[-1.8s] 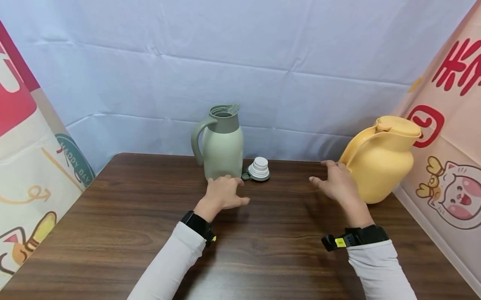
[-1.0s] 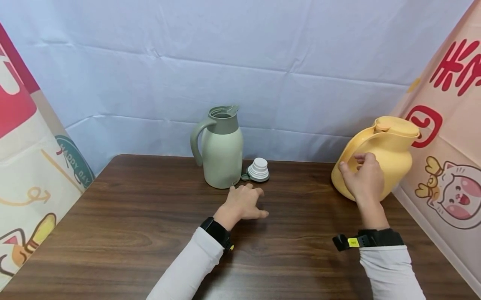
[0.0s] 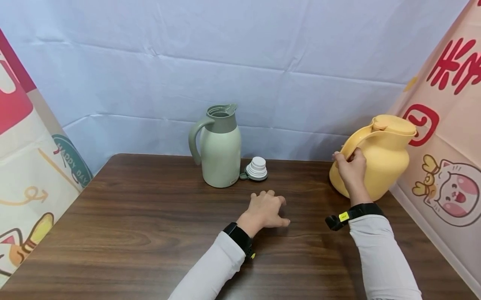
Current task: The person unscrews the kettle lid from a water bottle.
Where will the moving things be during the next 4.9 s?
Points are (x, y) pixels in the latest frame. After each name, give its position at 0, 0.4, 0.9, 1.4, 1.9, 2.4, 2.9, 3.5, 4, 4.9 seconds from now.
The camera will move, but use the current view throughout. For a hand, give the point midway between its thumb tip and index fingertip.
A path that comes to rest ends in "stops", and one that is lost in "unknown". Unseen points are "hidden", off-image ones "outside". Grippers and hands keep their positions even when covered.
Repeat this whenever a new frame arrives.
yellow thermos kettle: (373, 161) (368, 159) (368, 159) (359, 161) (349, 165) (338, 170) (325, 174) (307, 177) (291, 180) (264, 186)
yellow and white kettle lid: (395, 125) (389, 123) (387, 123) (379, 125) (369, 129) (358, 133) (345, 137) (325, 139) (306, 140) (273, 145)
left hand: (293, 212) (298, 213) (298, 215) (290, 214) (279, 213) (269, 214) (258, 213) (248, 214) (237, 215) (214, 220)
right hand: (343, 150) (350, 152) (349, 152) (352, 160) (348, 172) (341, 181) (335, 189) (329, 197) (319, 202) (297, 209)

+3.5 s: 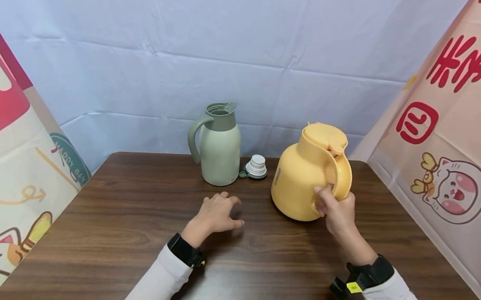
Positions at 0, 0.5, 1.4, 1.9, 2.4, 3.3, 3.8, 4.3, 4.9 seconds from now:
yellow thermos kettle: (307, 176) (291, 179) (264, 185) (250, 189) (240, 195) (233, 198) (235, 198) (238, 198) (242, 198)
yellow and white kettle lid: (325, 137) (306, 139) (273, 144) (258, 148) (245, 152) (237, 155) (241, 155) (241, 155) (247, 155)
left hand: (247, 212) (237, 213) (214, 218) (203, 218) (194, 220) (189, 219) (201, 191) (234, 168) (261, 160)
right hand: (328, 195) (319, 200) (297, 207) (286, 214) (278, 218) (270, 220) (276, 213) (282, 209) (288, 202)

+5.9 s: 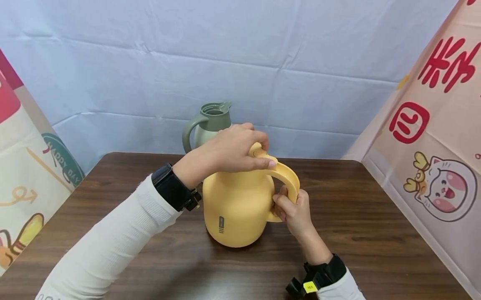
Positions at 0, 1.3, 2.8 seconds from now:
left hand: (274, 159) (275, 154) (254, 133)

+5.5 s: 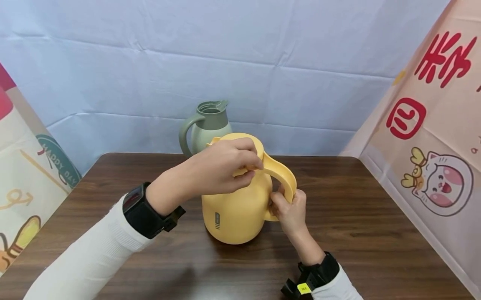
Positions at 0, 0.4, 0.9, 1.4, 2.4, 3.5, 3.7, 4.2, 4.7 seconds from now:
yellow and white kettle lid: (240, 149) (240, 149) (240, 150) (240, 149) (240, 149) (240, 149) (240, 149) (244, 137) (241, 138)
left hand: (259, 171) (277, 162) (280, 150) (272, 138) (266, 136) (265, 157) (266, 157) (270, 138) (267, 137)

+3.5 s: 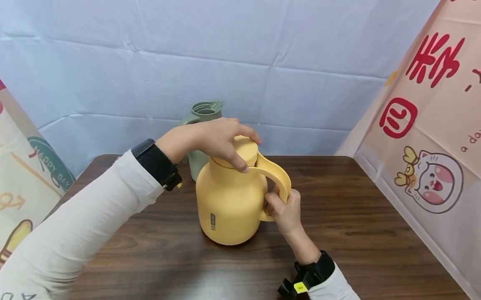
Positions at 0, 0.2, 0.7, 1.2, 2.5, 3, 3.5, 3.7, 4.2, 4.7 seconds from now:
yellow and white kettle lid: (234, 149) (234, 149) (237, 137) (234, 138) (194, 137) (177, 147) (168, 165) (167, 172) (166, 185) (161, 201)
left hand: (259, 157) (260, 156) (264, 138) (261, 137) (220, 135) (202, 145) (192, 164) (190, 171) (186, 185) (181, 199)

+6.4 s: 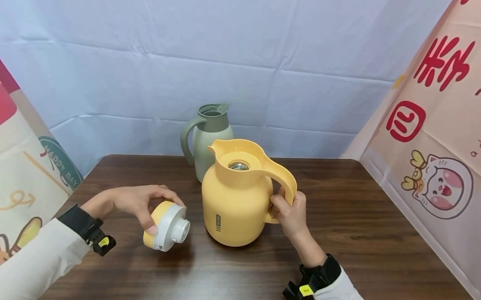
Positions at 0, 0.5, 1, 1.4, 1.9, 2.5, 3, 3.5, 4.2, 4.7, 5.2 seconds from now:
yellow and white kettle lid: (165, 226) (163, 218) (171, 210) (178, 207) (181, 206) (176, 209) (179, 216) (180, 221) (180, 224) (181, 224) (183, 227)
left hand: (175, 219) (166, 211) (172, 206) (181, 204) (183, 205) (180, 209) (183, 216) (183, 220) (184, 224) (182, 225) (184, 229)

